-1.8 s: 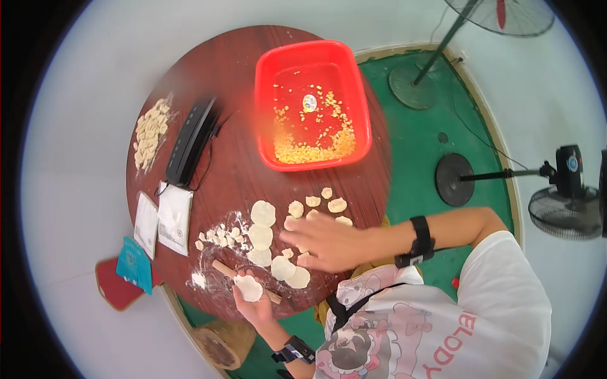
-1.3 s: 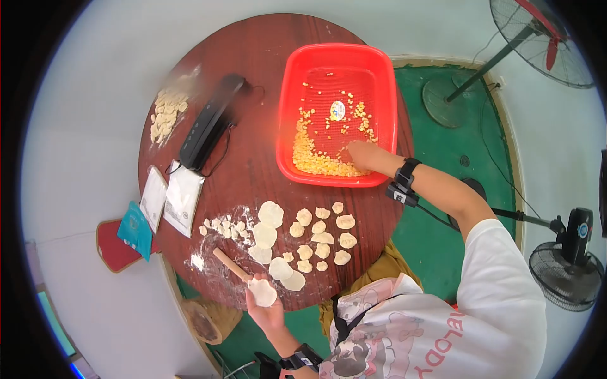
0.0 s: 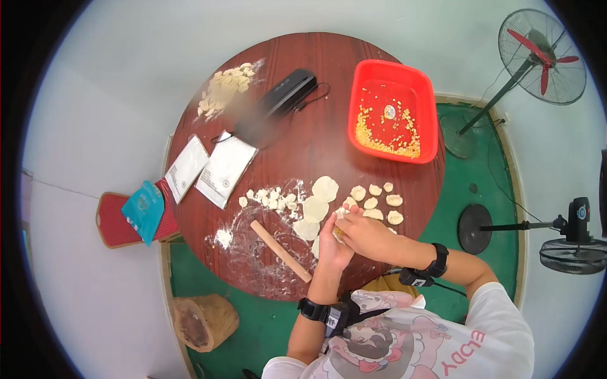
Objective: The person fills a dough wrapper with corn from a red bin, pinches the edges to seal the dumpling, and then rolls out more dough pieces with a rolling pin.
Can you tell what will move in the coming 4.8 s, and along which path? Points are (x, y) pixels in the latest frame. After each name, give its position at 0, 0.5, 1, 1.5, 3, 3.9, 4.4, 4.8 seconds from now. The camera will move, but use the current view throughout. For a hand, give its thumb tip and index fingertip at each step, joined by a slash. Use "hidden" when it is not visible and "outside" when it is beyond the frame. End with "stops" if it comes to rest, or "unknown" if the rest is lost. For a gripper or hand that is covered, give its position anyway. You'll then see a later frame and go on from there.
dough wrapper (dumpling): (340, 224) (288, 264) (287, 259) (282, 262) (272, 268) (278, 277) (274, 281) (276, 286)
pinch of corn kernels: (339, 231) (282, 262) (281, 257) (273, 262) (275, 271) hidden hidden hidden
left hand: (333, 214)/(346, 204) (276, 245)/(288, 240) (277, 240)/(289, 233) (270, 244)/(281, 234) (269, 257)/(282, 246) (288, 282)/(301, 282) (277, 280)/(286, 272) (282, 284)/(285, 278)
right hand: (344, 237)/(341, 227) (285, 265)/(277, 258) (286, 263)/(278, 258) (272, 266)/(255, 253) (288, 282)/(278, 283) (287, 277)/(287, 273) (290, 287)/(289, 280) (290, 291)/(290, 283)

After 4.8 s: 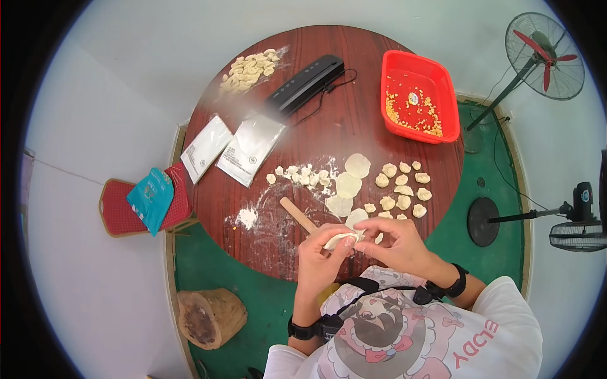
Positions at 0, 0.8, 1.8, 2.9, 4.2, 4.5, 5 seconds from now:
dough wrapper (dumpling): (342, 240) (348, 245) (359, 245) (357, 250) (358, 254) (362, 256) (367, 252)
left hand: (349, 237)/(351, 231) (354, 246)/(355, 236) (354, 246)/(354, 238) (352, 251)/(353, 239) (354, 252)/(353, 242) (356, 257)/(358, 247) (360, 256)/(360, 242)
right hand: (362, 242)/(359, 234) (366, 246)/(362, 236) (368, 248)/(361, 235) (369, 253)/(366, 245) (370, 257)/(367, 249) stops

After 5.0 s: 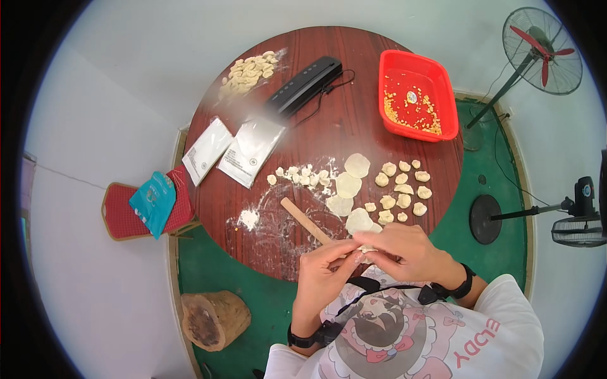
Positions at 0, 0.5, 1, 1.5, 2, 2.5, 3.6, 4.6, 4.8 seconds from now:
dough wrapper (dumpling): (365, 249) (364, 245) (369, 251) (361, 242) (367, 245) (349, 250) (298, 280) (334, 264) (336, 268)
left hand: (358, 254)/(358, 240) (362, 254)/(362, 235) (363, 252)/(365, 237) (363, 252)/(356, 232) (363, 256)/(361, 230) (343, 256)/(343, 240) (294, 287)/(294, 266) (332, 274)/(328, 253) (331, 276)/(327, 256)
right hand: (372, 252)/(367, 242) (373, 244)/(366, 230) (374, 244)/(371, 241) (380, 244)/(376, 232) (379, 238)/(375, 241) (359, 243)/(352, 241) (304, 283)/(304, 274) (346, 270)/(339, 249) (351, 271)/(347, 261)

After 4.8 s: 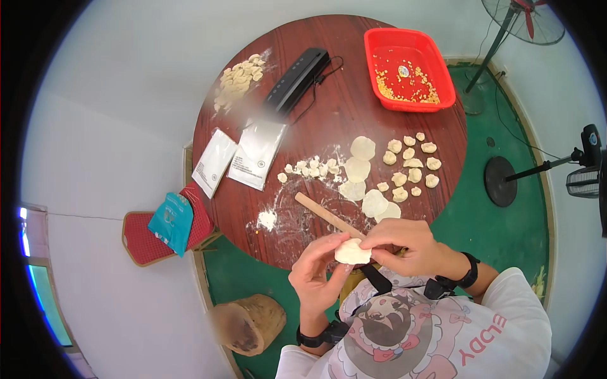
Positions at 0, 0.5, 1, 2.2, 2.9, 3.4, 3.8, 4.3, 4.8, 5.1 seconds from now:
dough wrapper (dumpling): (353, 252) (363, 255) (367, 253) (369, 242) (361, 239) (370, 230) (372, 235) (372, 241) (367, 254) (367, 260)
left hand: (350, 260)/(342, 242) (364, 266)/(358, 242) (365, 264)/(362, 244) (368, 256)/(351, 226) (364, 252)/(353, 230) (373, 247)/(349, 210) (372, 247)/(368, 224) (368, 246)/(366, 232) (373, 259)/(367, 241) (369, 265)/(365, 250)
right hand: (368, 252)/(362, 243) (377, 256)/(374, 249) (379, 253)/(372, 245) (379, 244)/(363, 230) (379, 232)/(363, 220) (385, 230)/(365, 212) (387, 236)/(372, 213) (384, 232)/(379, 220) (383, 254)/(381, 245) (380, 265)/(379, 250)

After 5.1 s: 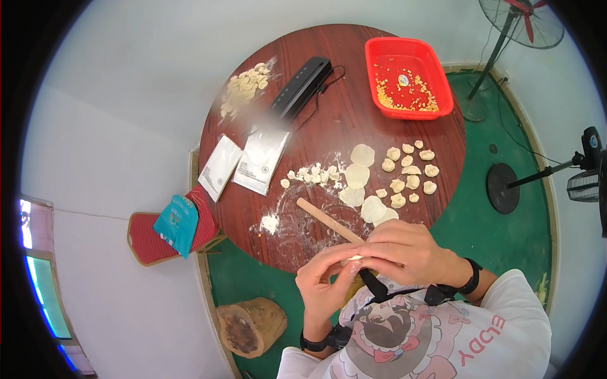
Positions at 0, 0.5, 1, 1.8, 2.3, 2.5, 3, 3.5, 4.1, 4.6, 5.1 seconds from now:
dough wrapper (dumpling): (355, 258) (350, 259) (348, 252) (354, 247) (356, 248) (354, 246) (347, 245) (350, 252) (358, 240) (368, 240) (377, 243)
left hand: (357, 263)/(353, 249) (351, 262)/(348, 254) (349, 258)/(335, 246) (349, 253)/(344, 230) (351, 252)/(348, 231) (349, 252)/(346, 230) (338, 249)/(334, 230) (327, 238)/(346, 223) (343, 240)/(361, 232) (373, 231)/(373, 219) (387, 235)/(382, 214)
right hand: (367, 262)/(365, 248) (365, 266)/(361, 255) (360, 262)/(349, 230) (366, 234)/(359, 237) (363, 243)/(362, 242) (360, 245)/(360, 241) (352, 242)/(352, 243) (354, 252)/(342, 237) (372, 231)/(363, 231) (386, 234)/(378, 219) (403, 225)/(405, 214)

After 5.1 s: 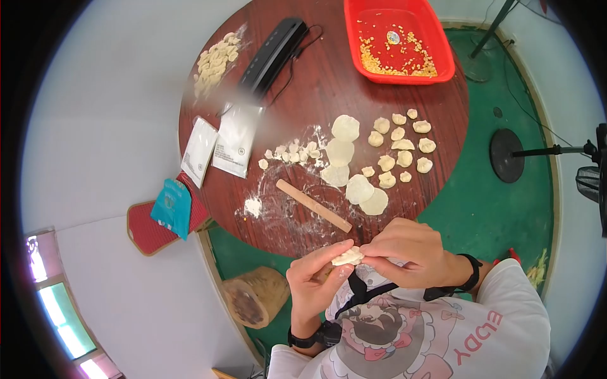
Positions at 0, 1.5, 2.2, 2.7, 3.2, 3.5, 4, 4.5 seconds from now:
dough wrapper (dumpling): (348, 257) (360, 157) stops
wooden rolling pin: (314, 206) (312, 205) (271, 210) (252, 211) (255, 224) (245, 226) (253, 230) (246, 221)
left hand: (349, 266)/(345, 241) (285, 242)/(276, 231) (255, 210)/(261, 200) (244, 199)/(246, 206) (228, 206)/(233, 212) (221, 216)/(223, 221) (231, 220)/(235, 229) (244, 219)/(247, 225)
right hand: (368, 259)/(369, 251) (334, 211)/(338, 205) (281, 238)/(287, 230) (254, 249)/(263, 250) (273, 245)/(282, 246) (312, 227)/(329, 212) (266, 242)/(270, 235) (253, 253)/(261, 253)

